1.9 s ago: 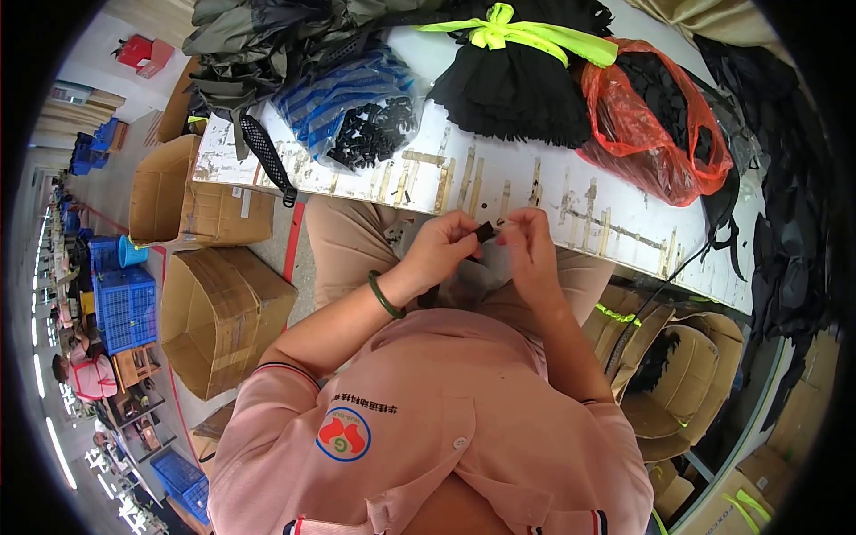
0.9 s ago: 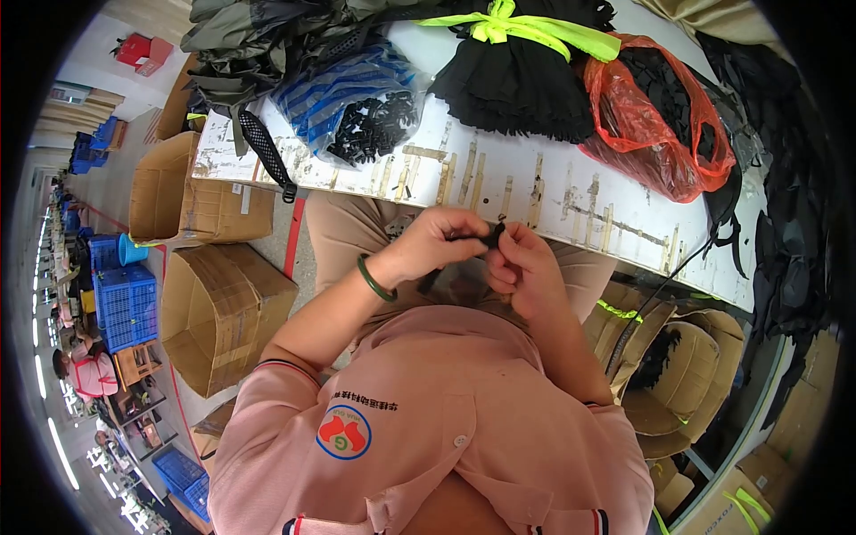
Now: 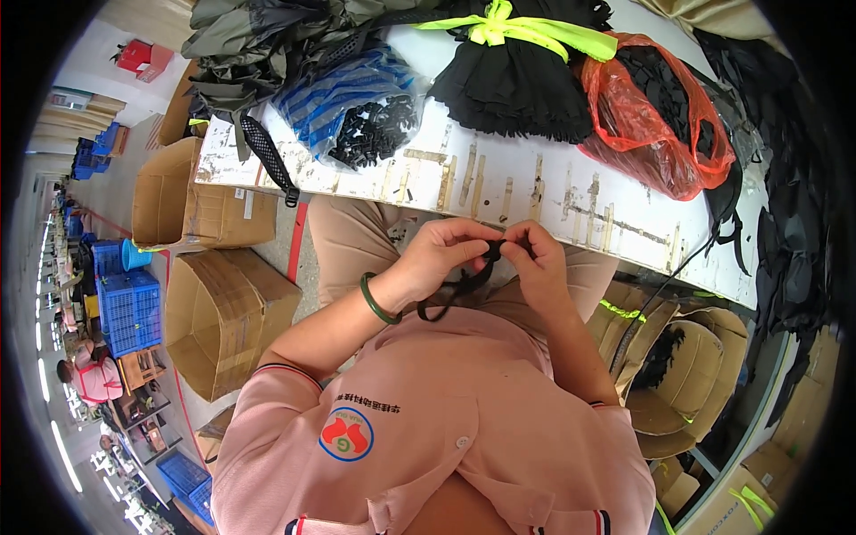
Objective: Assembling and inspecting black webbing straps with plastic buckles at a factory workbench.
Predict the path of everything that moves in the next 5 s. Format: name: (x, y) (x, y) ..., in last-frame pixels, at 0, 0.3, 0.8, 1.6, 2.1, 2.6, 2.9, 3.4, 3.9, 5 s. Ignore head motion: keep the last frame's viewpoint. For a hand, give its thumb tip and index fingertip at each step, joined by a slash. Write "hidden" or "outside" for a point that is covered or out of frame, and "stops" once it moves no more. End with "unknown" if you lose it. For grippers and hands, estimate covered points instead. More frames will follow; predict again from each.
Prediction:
black webbing strap with buckle: (471, 277) (472, 281) (488, 251) hidden hidden hidden hidden hidden hidden hidden
black webbing strap: hidden hidden hidden hidden hidden hidden hidden (503, 210) (479, 255) (478, 257)
small black plastic buckle: hidden hidden hidden hidden hidden hidden hidden hidden (389, 145) (478, 201)
left hand: (485, 249)/(495, 241) (478, 247)/(478, 245) (484, 262)/(488, 260) (525, 116)/(513, 100) (523, 106)/(514, 98) (521, 105)/(519, 95) (519, 100)/(520, 90) (474, 285)/(469, 284) (393, 158)/(394, 134) (472, 210)/(469, 207)
right hand: (502, 251)/(506, 247) (504, 242)/(507, 242) (516, 242)/(522, 244) (467, 252)/(474, 245) (472, 257)/(477, 258) (474, 260)/(479, 260) (477, 258)/(481, 258) (518, 149)/(507, 156) (473, 230)/(480, 235) (491, 215)/(492, 220)

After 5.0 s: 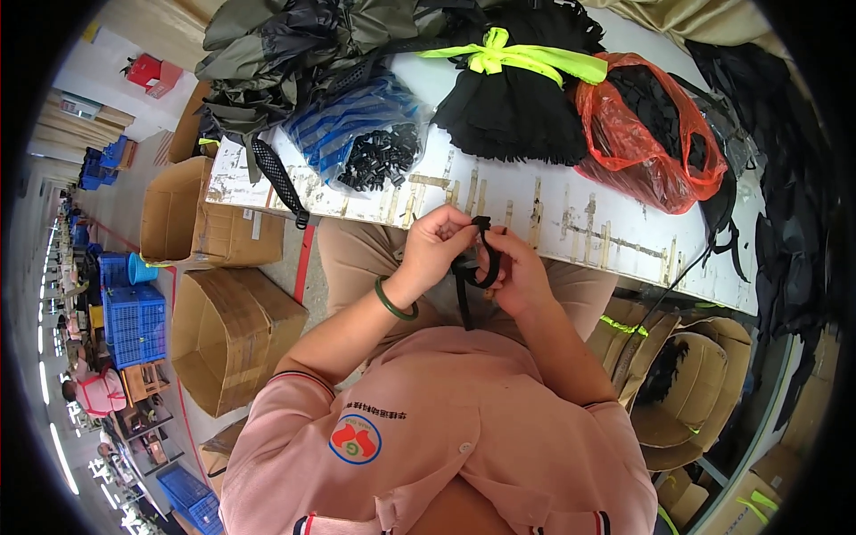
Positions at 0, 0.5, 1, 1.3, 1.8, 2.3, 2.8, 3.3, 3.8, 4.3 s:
black webbing strap: (481, 277) (480, 271) (524, 302) (490, 277) (488, 282) (490, 268) (467, 297) (455, 302) (455, 290) (456, 292)
small black plastic buckle: (480, 223) (485, 236) (453, 226) (481, 231) (483, 246) hidden hidden hidden hidden hidden
small black elastic loop: hidden hidden hidden hidden hidden hidden hidden hidden (680, 117) (594, 184)
left hand: (475, 232)/(472, 229) (470, 241)/(472, 240) (449, 219)/(449, 218) (471, 234)/(465, 227) (479, 266)/(478, 255) (479, 294)/(481, 285) (489, 261)/(502, 265) (488, 273)/(485, 272) (483, 258)/(487, 259) (487, 259)/(484, 261)
right hand: (492, 236)/(494, 241) (495, 241)/(500, 239) (581, 328)/(588, 330) (488, 250)/(495, 252) (502, 246)/(501, 248) (511, 246)/(516, 246) (511, 256)/(506, 247) (666, 115)/(672, 117) (665, 112)/(674, 116) (581, 187)/(587, 178)

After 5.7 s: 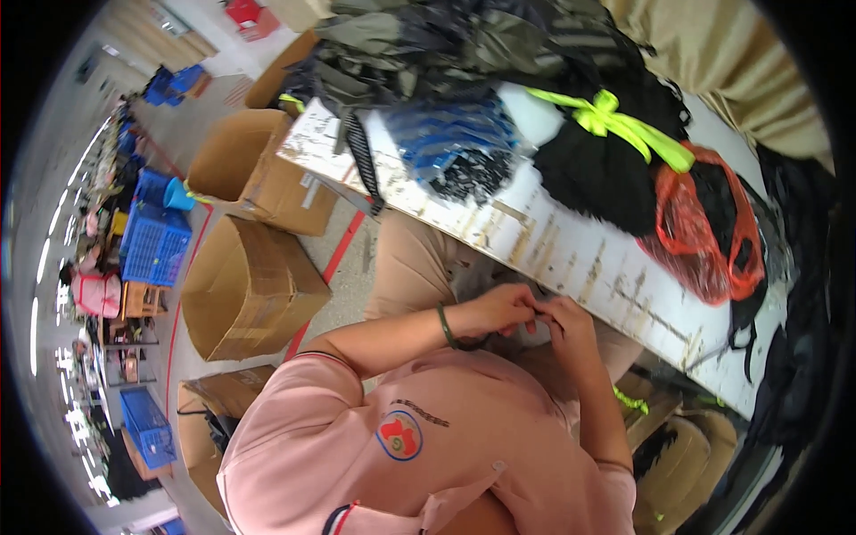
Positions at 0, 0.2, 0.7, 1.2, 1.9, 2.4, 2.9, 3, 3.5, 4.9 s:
black webbing strap: (498, 328) (508, 316) (529, 293) (533, 289) (535, 285) (530, 284) (522, 310) (515, 315) (508, 318) (549, 315)
small black elastic loop: hidden (541, 302) (544, 292) (552, 279) (561, 278) (553, 279) (556, 290) (553, 304) (546, 295) hidden
left hand: (534, 315)/(536, 313) (534, 305)/(538, 301) (540, 295)/(546, 291) (544, 284)/(548, 275) (543, 284)/(546, 277) (538, 282)/(545, 271) (543, 296)/(553, 291) (539, 309)/(549, 306) (539, 311)/(537, 310) (546, 322)/(539, 325)
right hand: (553, 319)/(542, 306) (551, 314)/(541, 299) (554, 299)/(554, 286) (548, 300)/(552, 290) (562, 290)/(562, 287) (554, 290)/(554, 284) (569, 296)/(569, 299) (568, 306)/(569, 311) (555, 320)/(563, 310) (569, 316)/(574, 319)

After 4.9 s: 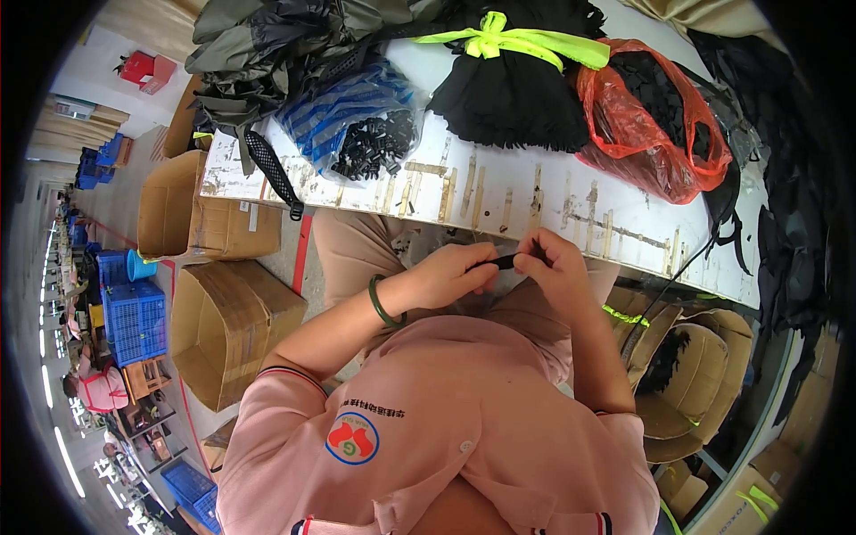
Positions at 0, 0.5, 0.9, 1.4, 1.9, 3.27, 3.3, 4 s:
black webbing strap: (499, 263) (499, 270) (543, 251) hidden hidden hidden hidden hidden
black webbing strap: hidden hidden hidden hidden (515, 228) (485, 267) (485, 268) (479, 259)
left hand: (498, 272)/(492, 277) (494, 272)/(500, 277) (482, 268)/(488, 269) (484, 235)/(493, 233) (491, 281)/(497, 285) (470, 233)/(469, 224) (470, 233)/(467, 224) (464, 222)/(466, 228)
right hand: (521, 259)/(528, 260) (516, 252)/(516, 265) (590, 225)/(589, 239) (531, 151)/(544, 154) (527, 183)/(518, 186) (489, 234)/(488, 240) (489, 234)/(488, 240) (506, 290)/(506, 283)

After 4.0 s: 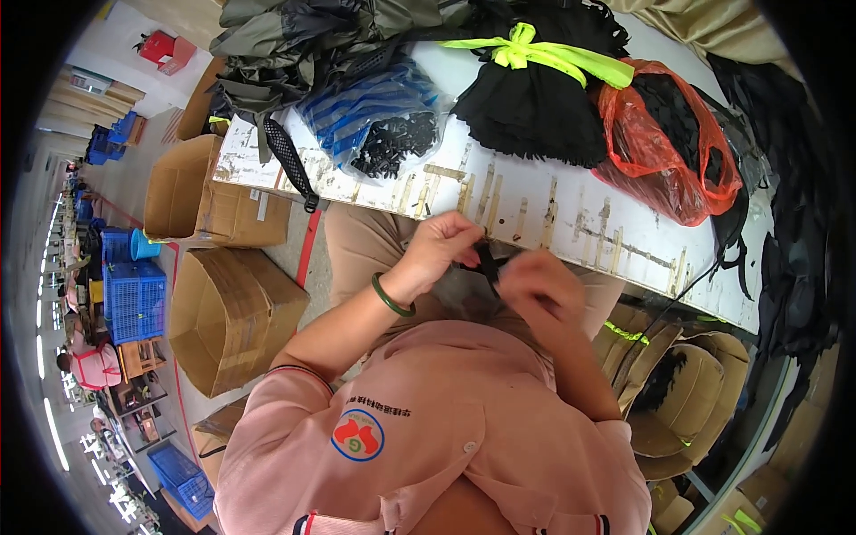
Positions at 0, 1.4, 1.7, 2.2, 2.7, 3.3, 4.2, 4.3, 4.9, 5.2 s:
black webbing strap: (488, 266) (502, 267) (479, 302) (470, 281) (458, 281) (456, 295) (481, 249) (481, 251) (483, 282) (469, 278)
small black elastic loop: hidden hidden hidden hidden (698, 153) (498, 266) (505, 240) (507, 242) (501, 284) (499, 257)
left hand: (474, 229)/(476, 235) (486, 301)/(487, 290) (496, 264)/(513, 271) (501, 263)/(500, 270) (493, 257)/(494, 256) (492, 268)/(494, 268) (493, 247)/(494, 236) (494, 246)/(496, 235) (491, 293)/(497, 287) (499, 276)/(494, 275)
right hand: (514, 298)/(515, 291) (520, 241)/(521, 243) (515, 253)/(515, 245) (666, 134)/(677, 142) (680, 143)/(683, 142) (508, 273)/(504, 264) (508, 253)/(510, 247) (517, 248)/(515, 245) (509, 279)/(515, 280) (513, 277)/(522, 267)

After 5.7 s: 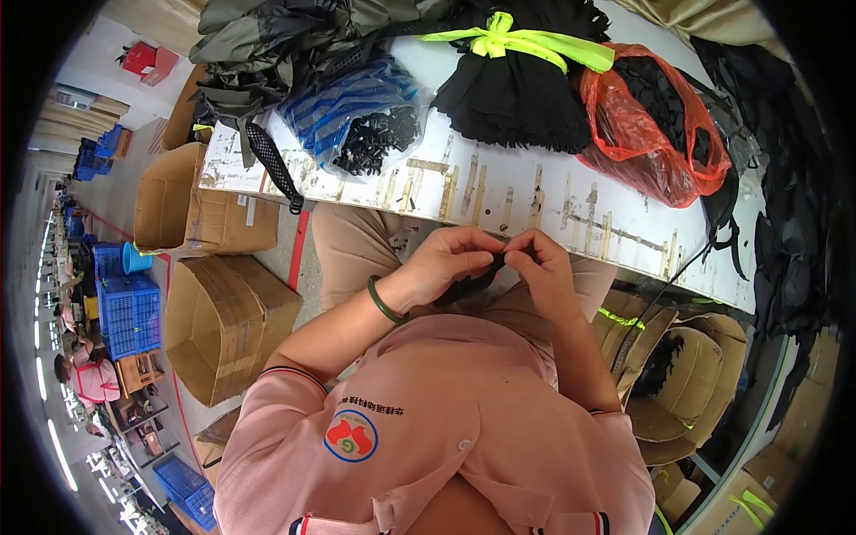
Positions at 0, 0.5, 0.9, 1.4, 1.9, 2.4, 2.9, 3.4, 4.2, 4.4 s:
black webbing strap: (476, 278) (482, 263) (502, 260) (554, 249) hidden hidden hidden hidden hidden hidden
handful of black elastic loops: hidden hidden hidden hidden hidden (650, 100) (665, 92) (627, 124) (537, 189) (544, 188)
left hand: (490, 258)/(499, 251) (491, 258)/(490, 250) (492, 274)/(491, 272) (484, 279)/(485, 281) (471, 294)/(475, 278) (462, 301)/(464, 290) (457, 304)/(460, 293) (499, 279)/(509, 261) (537, 229)/(535, 170) (542, 229)/(552, 174)
right hand: (509, 257)/(511, 255) (507, 254)/(512, 255) (523, 249)/(528, 253) (618, 224)/(616, 230) (646, 98)/(665, 74) (628, 109)/(636, 78) (658, 97)/(662, 79) (623, 136)/(621, 104) (544, 222)/(548, 160) (551, 219)/(563, 162)

